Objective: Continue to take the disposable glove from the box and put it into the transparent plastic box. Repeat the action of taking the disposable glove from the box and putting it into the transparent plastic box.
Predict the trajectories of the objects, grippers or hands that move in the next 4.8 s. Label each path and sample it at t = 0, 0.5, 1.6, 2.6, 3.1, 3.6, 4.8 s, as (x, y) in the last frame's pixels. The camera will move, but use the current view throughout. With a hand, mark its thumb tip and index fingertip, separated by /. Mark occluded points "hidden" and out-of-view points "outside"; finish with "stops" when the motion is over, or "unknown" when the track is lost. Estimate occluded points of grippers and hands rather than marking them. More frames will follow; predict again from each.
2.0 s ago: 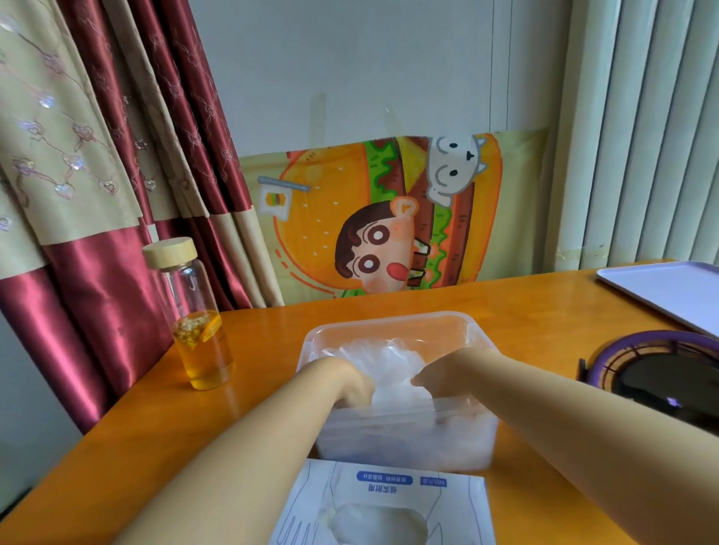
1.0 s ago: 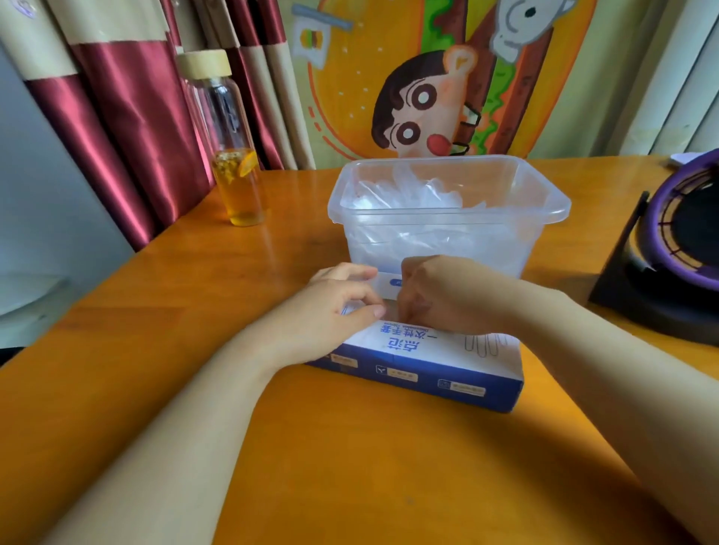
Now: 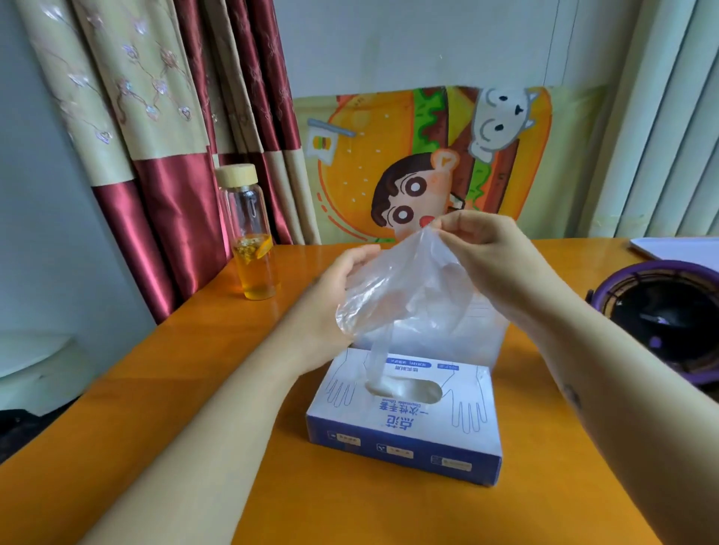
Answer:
clear disposable plastic glove: (404, 290) (417, 238) (423, 284) (409, 280) (409, 280) (409, 280) hidden
clear disposable plastic glove: hidden hidden hidden hidden (382, 389) (402, 367) (373, 316)
left hand: (419, 300)/(393, 245) (392, 233)/(397, 243) (394, 319)/(393, 318) (345, 296)/(355, 296) (375, 410)/(393, 365) (379, 410)/(395, 362) (398, 299)/(372, 252)
right hand: (431, 226)/(419, 245) (434, 206)/(430, 232) (468, 312)/(466, 295) (411, 393)/(380, 381) (381, 389)/(379, 393) (390, 324)/(386, 326) (407, 298)/(391, 311)

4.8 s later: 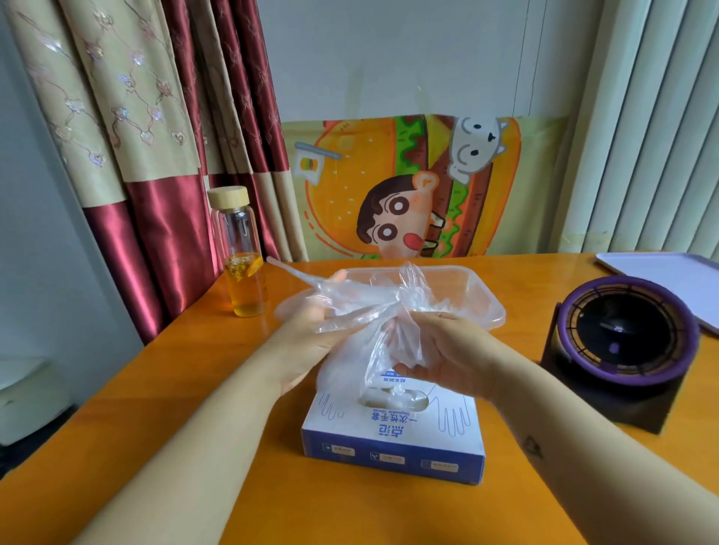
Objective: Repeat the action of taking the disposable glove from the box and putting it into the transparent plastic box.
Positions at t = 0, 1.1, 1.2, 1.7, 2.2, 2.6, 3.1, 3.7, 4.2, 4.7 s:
clear disposable plastic glove: (365, 331) (389, 295) (392, 301) (403, 314) (408, 306) (388, 303) (400, 308) (385, 311) (389, 301) (389, 301)
clear disposable plastic glove: hidden hidden hidden hidden hidden hidden hidden hidden (395, 393) (376, 403)
left hand: (388, 315)/(363, 272) (333, 218)/(326, 190) (406, 249)/(416, 236) (387, 334)/(379, 330) (392, 316)/(387, 317) (376, 290)/(384, 280) (372, 335)/(372, 336) (344, 269)/(354, 259) (361, 340)/(372, 337) (378, 405)/(373, 402)
right hand: (396, 314)/(382, 327) (437, 312)/(432, 277) (434, 318)/(431, 291) (450, 324)/(448, 311) (438, 317)/(431, 299) (402, 297)/(389, 297) (418, 348)/(415, 319) (425, 354)/(425, 332) (391, 358)/(381, 357) (373, 391)/(367, 400)

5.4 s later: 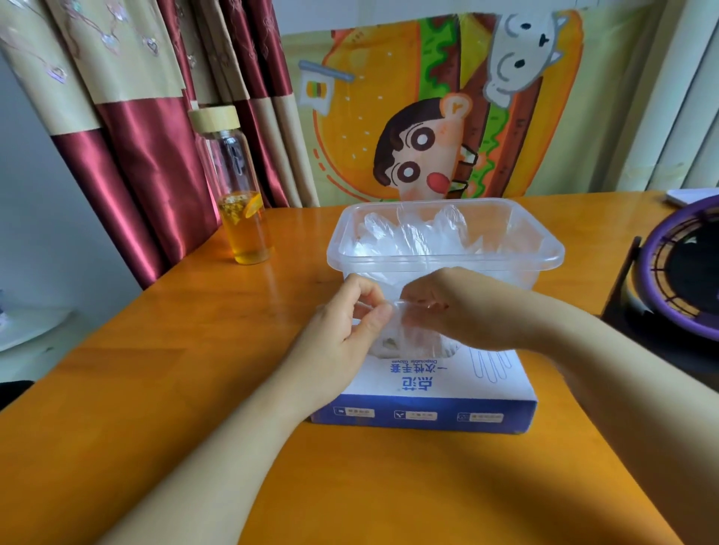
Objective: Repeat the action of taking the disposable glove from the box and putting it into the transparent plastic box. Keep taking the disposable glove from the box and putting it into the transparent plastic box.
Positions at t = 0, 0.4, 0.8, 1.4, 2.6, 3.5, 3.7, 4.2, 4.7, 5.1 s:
clear disposable plastic glove: (407, 330) (402, 294) (441, 245) (416, 210) (420, 252) (407, 243) (408, 237) (408, 237) (408, 237) hidden
left hand: (398, 305)/(391, 308) (391, 286)/(402, 296) (429, 206)/(429, 191) (409, 169)/(412, 190) (381, 274)/(380, 280) (376, 215)/(375, 219) (336, 200)/(340, 202) (387, 372)/(404, 345) (386, 372)/(397, 337) (387, 370)/(393, 336)
right hand: (400, 311)/(414, 328) (431, 235)/(412, 244) (436, 173)/(449, 200) (462, 149)/(440, 156) (438, 302)/(433, 256) (448, 268)/(445, 246) (446, 218)/(441, 211) (396, 364)/(409, 349) (401, 360)/(380, 353) (396, 328)/(388, 328)

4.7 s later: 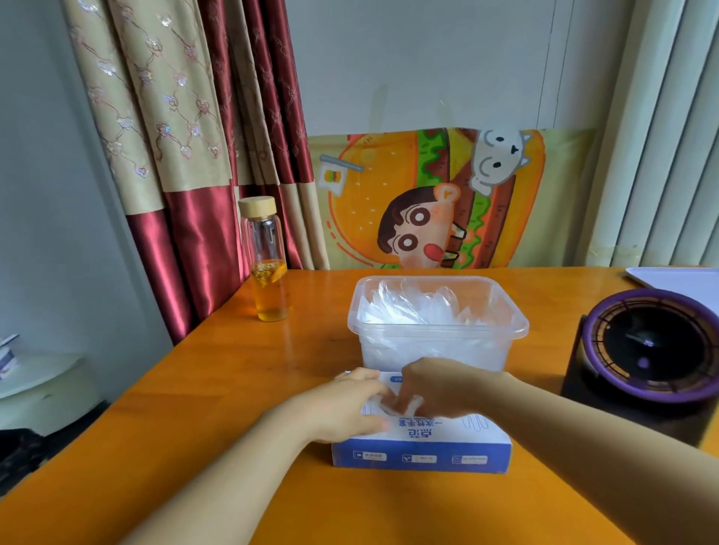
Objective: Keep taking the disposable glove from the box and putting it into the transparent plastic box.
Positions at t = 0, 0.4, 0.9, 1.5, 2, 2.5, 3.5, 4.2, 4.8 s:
clear disposable plastic glove: (407, 405) (406, 401) (397, 399) (392, 397) (422, 378) (435, 288) (428, 303) (463, 312) (480, 278)
clear disposable plastic glove: hidden hidden hidden hidden hidden (408, 397) (358, 370) (432, 407) (412, 390)
left hand: (393, 418)/(402, 390) (395, 416)/(399, 389) (397, 418)/(396, 377) (397, 420)/(394, 373) (395, 420)/(393, 369) (397, 418)/(395, 372) (377, 319)/(374, 312) (441, 434)/(437, 398) (399, 321)/(413, 322)
right hand: (405, 409)/(387, 403) (402, 382)/(396, 381) (395, 388)/(395, 381) (389, 381)/(381, 369) (420, 354)/(430, 341) (456, 235)/(446, 251) (464, 295)/(461, 307) (478, 301)/(472, 305) (496, 247)/(488, 227)

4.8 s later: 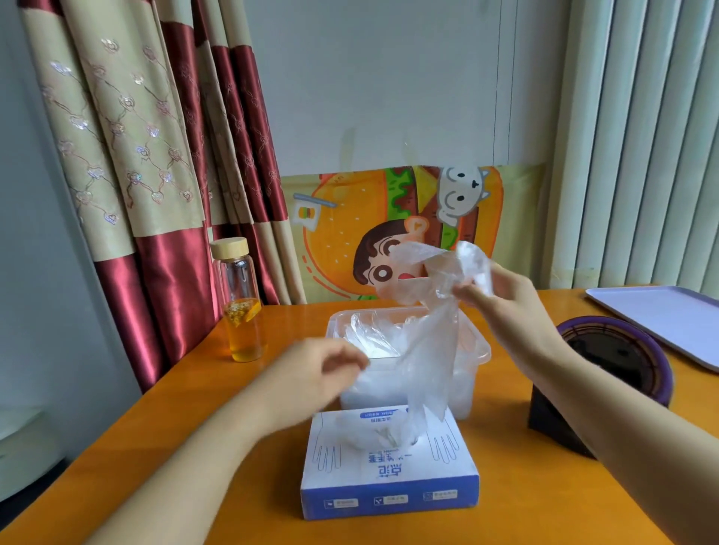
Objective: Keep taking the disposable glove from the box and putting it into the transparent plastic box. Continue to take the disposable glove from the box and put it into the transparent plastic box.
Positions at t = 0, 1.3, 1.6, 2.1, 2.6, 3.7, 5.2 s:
clear disposable plastic glove: (436, 315) (341, 281) (316, 277) (338, 343) (396, 331) (397, 345) (386, 336)
clear disposable plastic glove: (382, 433) (382, 433) (382, 433) (382, 433) (382, 433) (382, 433) (387, 375)
left hand: (364, 360)/(377, 360) (304, 266)/(321, 255) (243, 279)/(266, 266) (218, 276)/(219, 260) (387, 361)/(383, 348) (387, 359)/(374, 351) (342, 343)/(352, 348)
right hand: (449, 285)/(439, 268) (372, 280)/(395, 258) (357, 266)/(346, 231) (375, 319)/(344, 287) (432, 348)/(421, 322) (420, 370)/(418, 348) (426, 369)/(410, 378)

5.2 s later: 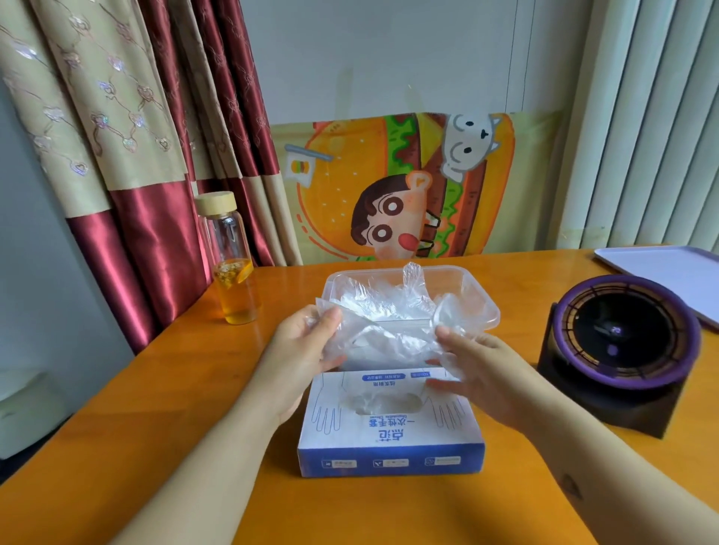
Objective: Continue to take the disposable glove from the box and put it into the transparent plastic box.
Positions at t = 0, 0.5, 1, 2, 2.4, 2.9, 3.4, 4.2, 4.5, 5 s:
clear disposable plastic glove: (388, 339) (378, 317) (405, 307) (375, 282) (400, 302) (398, 319) (400, 310) (380, 307) stops
clear disposable plastic glove: hidden hidden hidden hidden hidden hidden hidden (380, 405) (379, 398) (389, 393)
left hand: (339, 306)/(350, 311) (290, 264)/(311, 262) (360, 193)/(370, 207) (371, 232)/(370, 237) (404, 270)/(408, 247) (372, 335)/(394, 320) (384, 322)/(384, 316) (375, 399)/(379, 392) (376, 399)/(375, 370) (380, 401)/(376, 378)
right hand: (431, 333)/(413, 343) (453, 314)/(445, 301) (382, 254)/(383, 261) (416, 256)/(406, 220) (443, 293)/(428, 273) (412, 343)/(410, 309) (424, 335)/(416, 310) (377, 401)/(387, 410) (391, 372)/(389, 383) (393, 366)/(390, 350)

